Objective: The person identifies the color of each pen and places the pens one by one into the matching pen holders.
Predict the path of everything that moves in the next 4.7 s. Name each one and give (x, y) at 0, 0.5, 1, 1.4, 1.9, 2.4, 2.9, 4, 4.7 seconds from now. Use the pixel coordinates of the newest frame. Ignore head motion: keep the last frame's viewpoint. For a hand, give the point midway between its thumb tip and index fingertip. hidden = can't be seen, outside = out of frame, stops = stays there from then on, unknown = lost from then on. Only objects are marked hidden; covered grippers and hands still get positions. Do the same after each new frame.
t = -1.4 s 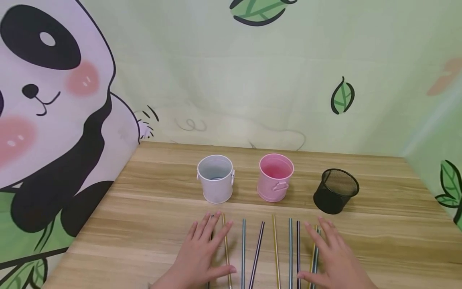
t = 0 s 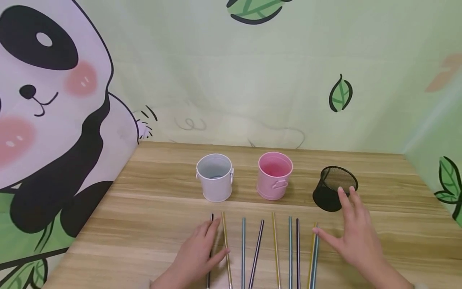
yellow pen: (227, 252) (227, 252) (227, 252) (227, 252) (227, 252) (229, 251) (227, 251) (226, 246) (226, 227)
left hand: (223, 226) (225, 229) (228, 231) (227, 232) (228, 230) (226, 230) (225, 234) (224, 228) (223, 211)
right hand: (315, 203) (324, 195) (333, 188) (335, 182) (333, 180) (329, 179) (332, 179) (327, 180) (325, 182)

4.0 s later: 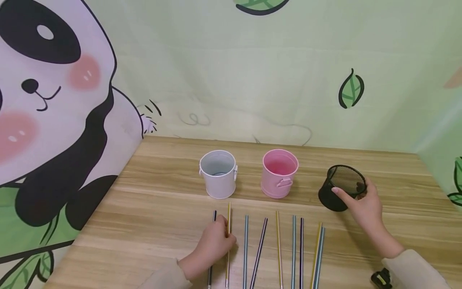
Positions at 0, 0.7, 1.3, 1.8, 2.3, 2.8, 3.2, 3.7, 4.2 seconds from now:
yellow pen: (229, 244) (228, 225) (233, 201) (237, 187) (246, 172) (266, 163) (287, 156) (306, 156) (327, 155)
left hand: (227, 226) (226, 209) (229, 195) (234, 184) (244, 171) (260, 161) (279, 154) (296, 154) (315, 153)

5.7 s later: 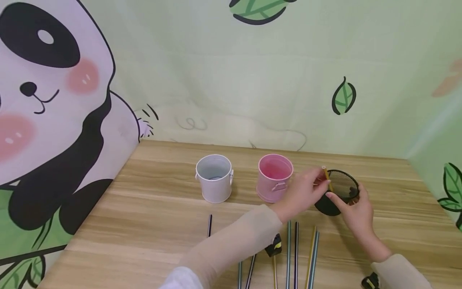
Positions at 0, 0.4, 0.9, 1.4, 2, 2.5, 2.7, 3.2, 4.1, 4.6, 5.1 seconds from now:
left hand: (318, 177) (320, 179) (319, 180) (318, 181) (310, 180) (298, 186) (293, 188) (283, 196) (268, 218) (269, 226) (268, 228)

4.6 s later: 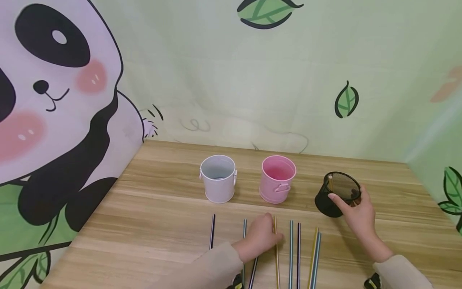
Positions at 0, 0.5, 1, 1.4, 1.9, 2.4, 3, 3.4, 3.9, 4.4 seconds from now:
yellow pen: (277, 254) (275, 255) (275, 256) (276, 258) (276, 257) (276, 253) (278, 249) (279, 250) (280, 247) (277, 237)
left hand: (272, 226) (271, 228) (271, 230) (272, 234) (273, 234) (272, 231) (276, 227) (277, 226) (277, 222) (273, 213)

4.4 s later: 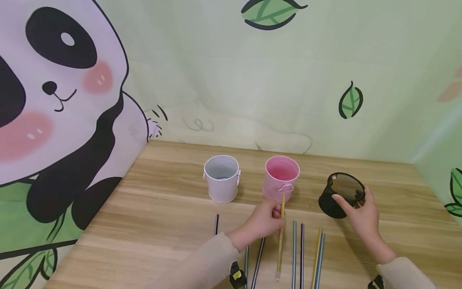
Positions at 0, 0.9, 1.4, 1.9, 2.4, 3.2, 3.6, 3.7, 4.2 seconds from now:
yellow pen: (281, 237) (283, 228) (282, 218) (283, 208) (283, 198) (285, 186) (291, 177) (293, 176) (306, 172)
left hand: (276, 214) (279, 206) (275, 199) (274, 191) (271, 184) (272, 174) (277, 168) (279, 166) (292, 164)

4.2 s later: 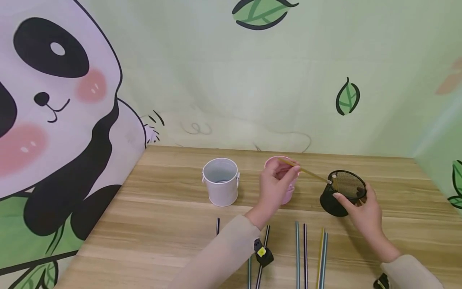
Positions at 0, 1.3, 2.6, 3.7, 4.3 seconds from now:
yellow pen: (305, 171) (330, 183) (342, 192) stops
left hand: (290, 164) (312, 173) (312, 177) (314, 208) (318, 239)

